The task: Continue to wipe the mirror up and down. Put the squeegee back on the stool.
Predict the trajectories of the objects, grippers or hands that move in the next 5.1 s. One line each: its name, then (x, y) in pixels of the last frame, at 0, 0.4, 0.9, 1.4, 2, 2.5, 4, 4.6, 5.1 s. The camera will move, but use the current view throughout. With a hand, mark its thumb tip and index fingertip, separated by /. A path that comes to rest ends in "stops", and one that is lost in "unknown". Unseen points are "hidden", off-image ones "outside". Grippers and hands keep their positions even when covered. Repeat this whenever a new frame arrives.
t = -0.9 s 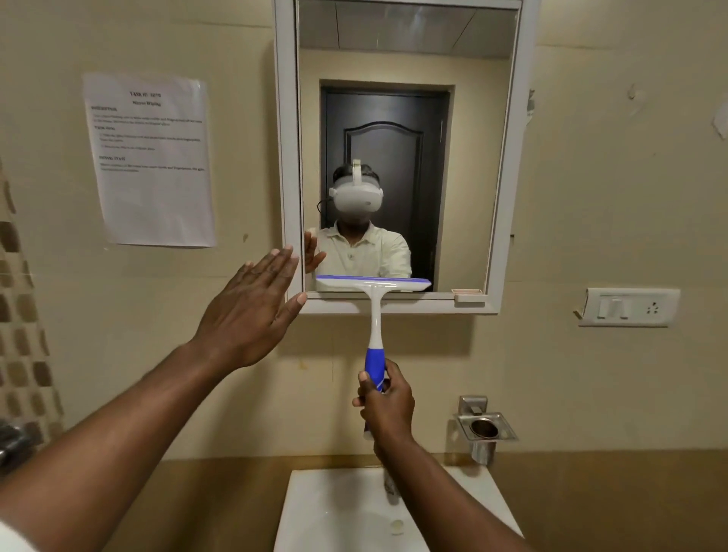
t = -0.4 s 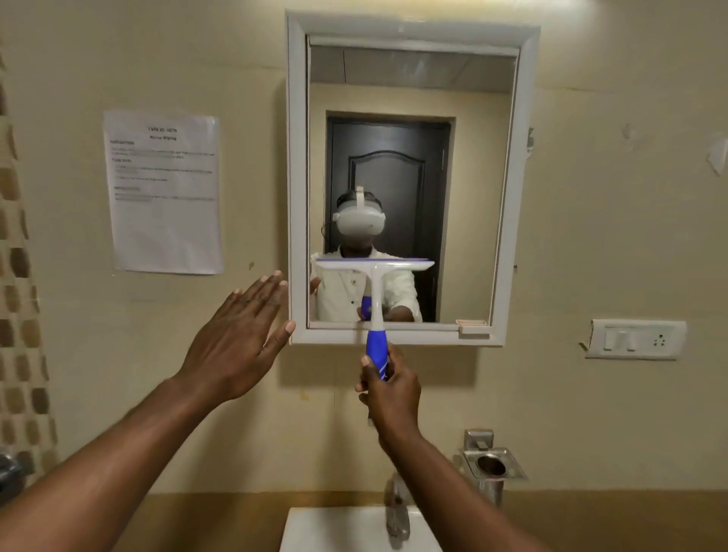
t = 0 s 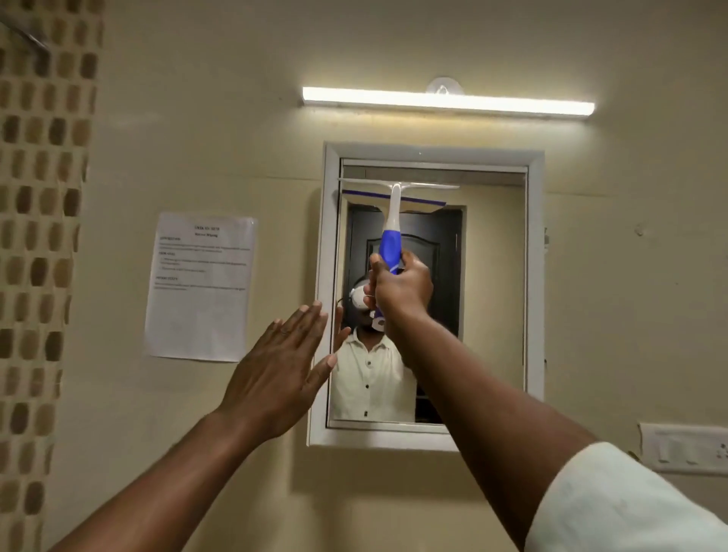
white squeegee with blue handle: (392, 226) (393, 208) (391, 282) (385, 428) (383, 499) (367, 392) (118, 435) outside outside
left hand: (333, 354)/(324, 300) (314, 328)/(305, 278) (317, 351)/(308, 304) (339, 435)/(330, 387) outside (374, 435)/(377, 444) (114, 477)/(124, 486) outside outside
right hand: (375, 257)/(395, 246) (374, 232)/(395, 225) (375, 310)/(389, 303) (367, 468)/(375, 468) (370, 551)/(378, 538) (372, 441)/(370, 430) (116, 484)/(114, 472) outside outside

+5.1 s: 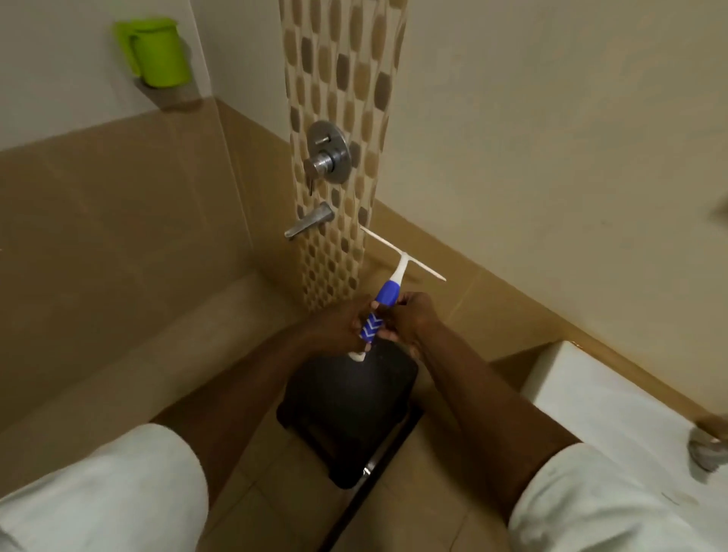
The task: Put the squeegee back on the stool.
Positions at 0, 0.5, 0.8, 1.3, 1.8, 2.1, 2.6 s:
white squeegee with blue handle: (395, 280) (373, 349) (365, 360) stops
left hand: (370, 348)/(381, 313) (357, 402)/(356, 382) (349, 418)/(349, 395) (349, 413)/(347, 393) (352, 412)/(346, 387) stops
right hand: (370, 304)/(379, 306) (351, 368)/(357, 370) (347, 378)/(352, 379) (342, 381)/(349, 381) (349, 381)/(354, 377) (350, 380)/(355, 378) (355, 384)/(356, 381)

